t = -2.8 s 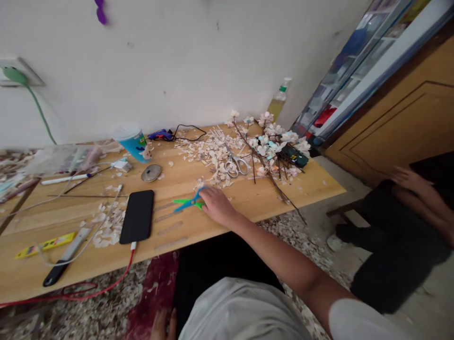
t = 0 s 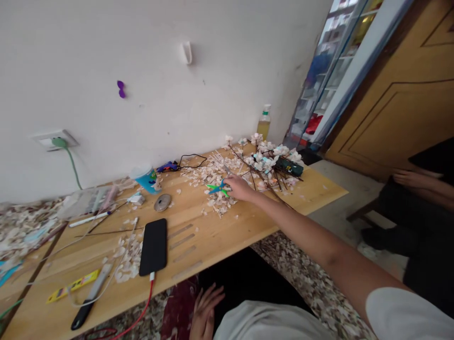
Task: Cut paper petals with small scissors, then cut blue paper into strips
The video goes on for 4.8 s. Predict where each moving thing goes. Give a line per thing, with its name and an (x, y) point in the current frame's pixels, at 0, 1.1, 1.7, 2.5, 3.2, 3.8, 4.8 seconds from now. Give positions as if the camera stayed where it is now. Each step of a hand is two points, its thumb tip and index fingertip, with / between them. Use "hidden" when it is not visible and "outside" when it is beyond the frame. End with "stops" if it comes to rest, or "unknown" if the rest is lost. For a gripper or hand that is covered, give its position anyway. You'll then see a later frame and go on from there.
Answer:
blue and green small scissors: (219, 189) (227, 194) (222, 200) (215, 208) stops
pale pink paper petal: hidden (221, 199) (205, 203) (205, 204) (206, 204) (206, 202) (203, 201)
left hand: (215, 312)/(225, 297) (223, 201)/(221, 202) (206, 200)/(207, 203) (209, 202)/(209, 203) (210, 202)/(210, 202) (211, 203)/(212, 203) (204, 201)/(205, 201)

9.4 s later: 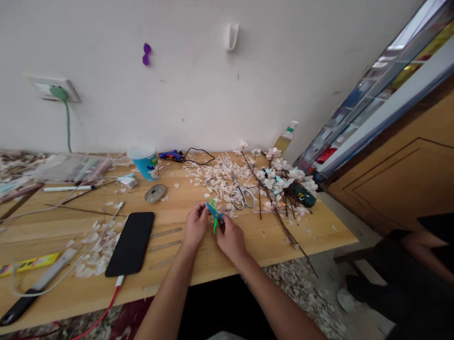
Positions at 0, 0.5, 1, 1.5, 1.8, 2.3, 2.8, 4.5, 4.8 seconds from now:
blue and green small scissors: (215, 214) (216, 215) (216, 216) (215, 215) (216, 215) (216, 216) (216, 217) (255, 240) (222, 257)
pale pink paper petal: (206, 205) (206, 205) (206, 205) (206, 204) (206, 205) (206, 205) (207, 207) (206, 210) (210, 252)
left hand: (211, 206)/(211, 207) (209, 207)/(210, 207) (209, 207)/(211, 208) (210, 207)/(210, 207) (210, 207)/(210, 207) (210, 207)/(210, 206) (212, 208)/(211, 208) (209, 212)/(208, 212) (215, 251)/(212, 248)
right hand: (218, 226)/(218, 222) (219, 227)/(219, 221) (218, 227)/(218, 222) (219, 227)/(218, 222) (218, 227)/(218, 222) (219, 226)/(219, 222) (219, 227)/(219, 223) (254, 244)/(258, 232) (220, 276)/(225, 263)

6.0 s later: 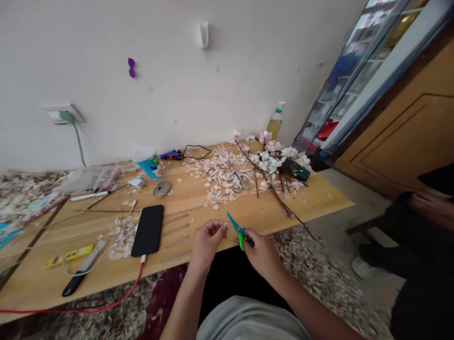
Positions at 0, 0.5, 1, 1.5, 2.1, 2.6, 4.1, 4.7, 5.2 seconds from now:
blue and green small scissors: (239, 231) (234, 236) (233, 240) (216, 201) (229, 177) (234, 177) (245, 287) (261, 274) (277, 236)
pale pink paper petal: (225, 225) (221, 227) (202, 223) hidden hidden hidden hidden hidden hidden
pale pink paper petal: hidden hidden hidden hidden hidden hidden (239, 206) (205, 215) (203, 218)
left hand: (229, 226)/(227, 228) (228, 231)/(227, 233) (202, 225)/(201, 224) (159, 235)/(151, 215) (210, 200)/(212, 193) (206, 208)/(211, 197) (245, 207)/(241, 209) (210, 213)/(205, 204) (203, 217)/(197, 217)
right hand: (240, 239)/(240, 241) (235, 248)/(238, 249) (234, 249)/(234, 230) (225, 207)/(220, 199) (236, 183)/(229, 177) (233, 188)/(228, 180) (249, 303)/(236, 282) (272, 275)/(255, 258) (284, 238)/(278, 233)

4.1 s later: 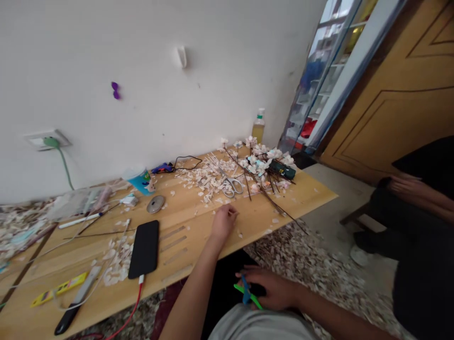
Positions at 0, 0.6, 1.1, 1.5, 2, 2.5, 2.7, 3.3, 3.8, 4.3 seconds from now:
blue and green small scissors: (248, 294) (261, 278) (272, 238) (246, 236) (218, 251) (217, 251) (218, 250) (219, 251) stops
pale pink paper petal: (233, 212) (201, 226) (199, 228) (199, 232) (203, 241) (204, 242) (204, 241) (204, 241) (204, 241) (207, 240)
left hand: (240, 213)/(236, 215) (205, 223)/(200, 215) (198, 227)/(193, 229) (202, 234)/(196, 232) (207, 241)/(206, 242) (207, 245)/(205, 244) (207, 245)/(205, 244) (207, 244)/(206, 242) (207, 245)/(206, 245) (211, 245)/(210, 244)
right hand: (253, 310)/(238, 290) (271, 277)/(253, 262) (279, 239)/(272, 234) (250, 247)/(252, 240) (223, 267)/(223, 260) (222, 266)/(223, 261) (222, 263)/(223, 259) (223, 261)/(225, 259) (224, 262)/(227, 260) (226, 262)/(229, 260)

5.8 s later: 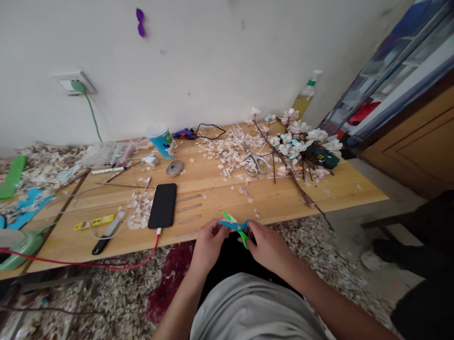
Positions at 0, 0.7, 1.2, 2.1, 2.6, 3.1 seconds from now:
right hand: (248, 239)/(248, 236) (242, 238)/(243, 236) (236, 238)/(240, 237) (240, 238)/(243, 237) (242, 237)/(243, 236) (240, 242)/(244, 239)

